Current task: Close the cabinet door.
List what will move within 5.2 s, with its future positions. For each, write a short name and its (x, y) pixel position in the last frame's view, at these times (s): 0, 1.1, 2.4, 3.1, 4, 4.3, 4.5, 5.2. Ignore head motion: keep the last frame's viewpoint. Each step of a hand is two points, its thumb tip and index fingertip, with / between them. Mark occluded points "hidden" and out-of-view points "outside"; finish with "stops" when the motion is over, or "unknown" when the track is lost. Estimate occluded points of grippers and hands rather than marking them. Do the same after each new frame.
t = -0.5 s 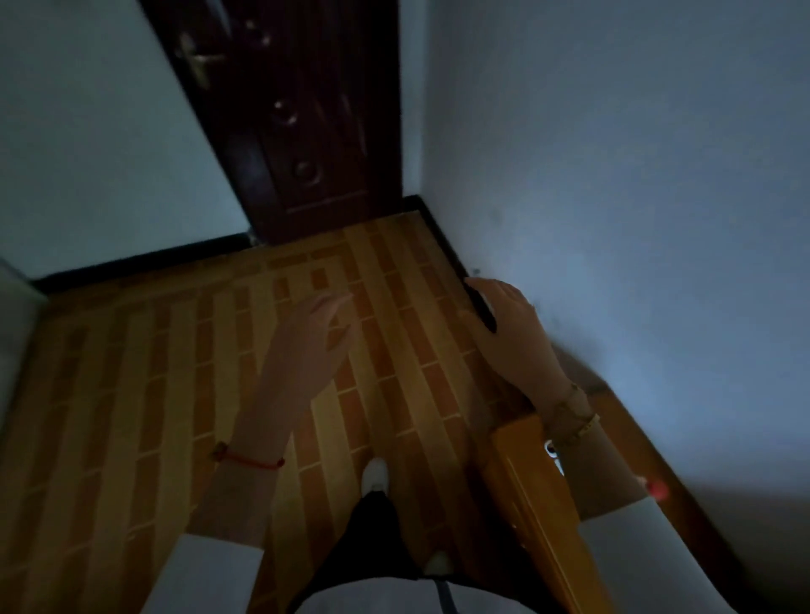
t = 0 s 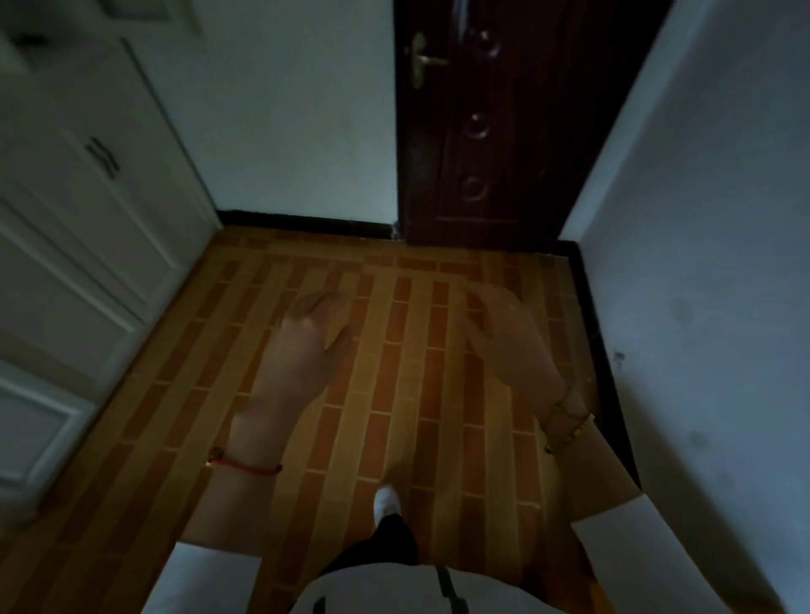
white cabinet door with glass pane: (146, 13) (146, 13) (146, 13) (146, 13) outside outside outside outside
left hand: (349, 327)/(348, 293) (179, 105)/(165, 88) outside outside outside outside outside outside
right hand: (458, 313)/(460, 283) (240, 78)/(235, 68) outside outside outside outside outside outside

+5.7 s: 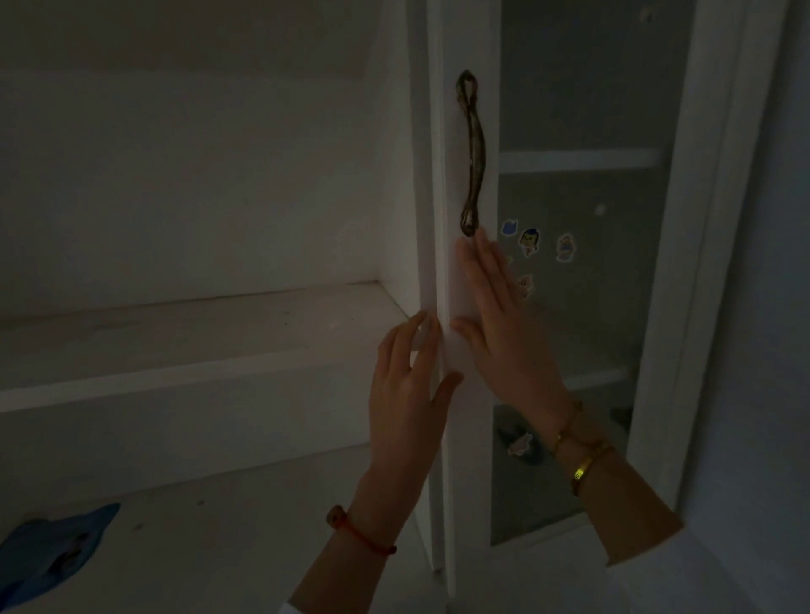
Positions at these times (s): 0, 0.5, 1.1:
white cabinet door with glass pane: (576, 241) (572, 228) (592, 218)
left hand: (458, 372)/(433, 319) (448, 369)/(426, 320) (439, 378)/(421, 322)
right hand: (456, 313)/(468, 241) (447, 305)/(460, 239) (488, 347)/(502, 284)

